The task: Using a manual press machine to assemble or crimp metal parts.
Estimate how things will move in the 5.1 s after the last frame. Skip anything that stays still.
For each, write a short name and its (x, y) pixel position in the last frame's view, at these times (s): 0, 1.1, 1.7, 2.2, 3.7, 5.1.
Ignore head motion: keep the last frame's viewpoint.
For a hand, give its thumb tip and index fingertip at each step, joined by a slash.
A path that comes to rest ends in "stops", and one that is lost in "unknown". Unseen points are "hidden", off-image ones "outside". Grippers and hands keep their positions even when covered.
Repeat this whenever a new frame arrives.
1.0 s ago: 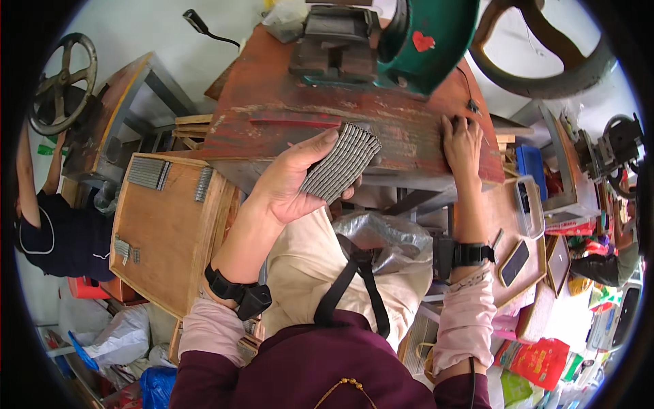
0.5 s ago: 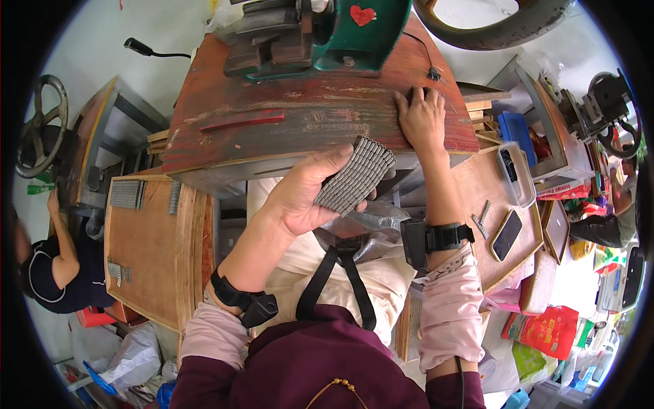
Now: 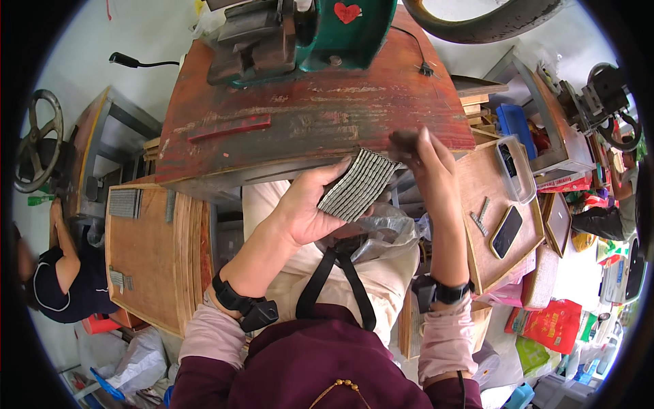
stack of ribbed metal strips: (358, 185) (355, 206) (357, 211) (305, 239) (352, 203) (356, 213)
ribbed metal strip: hidden (374, 200) (401, 209) (518, 202) (465, 192) (465, 192)
left hand: (345, 156)/(373, 162) (347, 184)/(370, 189) (346, 187)/(370, 189) (308, 222)/(319, 230) (343, 183)/(364, 185) (341, 191)/(367, 192)
right hand: (417, 130)/(401, 128) (377, 225)/(380, 215) (437, 214)/(435, 201) (536, 206)/(535, 199) (382, 239)/(384, 227) (352, 250)/(364, 238)

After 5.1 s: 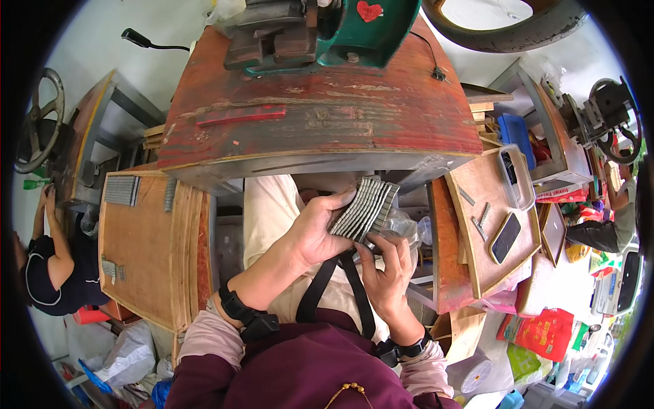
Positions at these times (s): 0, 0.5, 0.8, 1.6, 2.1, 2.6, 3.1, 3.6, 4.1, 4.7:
stack of ribbed metal strips: (364, 210) (351, 205) (353, 205) (352, 211) (335, 246) (312, 241) (310, 235) (318, 237) hidden hidden
ribbed metal strip: hidden (375, 210) (399, 206) (418, 206) (441, 215) (474, 209) (466, 206) (471, 207) hidden hidden
left hand: (349, 187)/(375, 189) (341, 186)/(366, 184) (341, 186)/(364, 184) (343, 194)/(359, 190) (333, 234)/(337, 238) (310, 230)/(315, 234) (307, 224)/(311, 226) (315, 224)/(319, 226) (156, 206)/(144, 201) (140, 198)/(129, 193)
right hand: (358, 247)/(371, 236) (376, 243)/(379, 240) (412, 235)/(408, 240) (426, 234)/(419, 235) (445, 235)/(437, 236) (479, 220)/(476, 222) (473, 212)/(471, 218) (479, 227)/(476, 218) (477, 205)/(472, 205) (452, 193)/(452, 194)

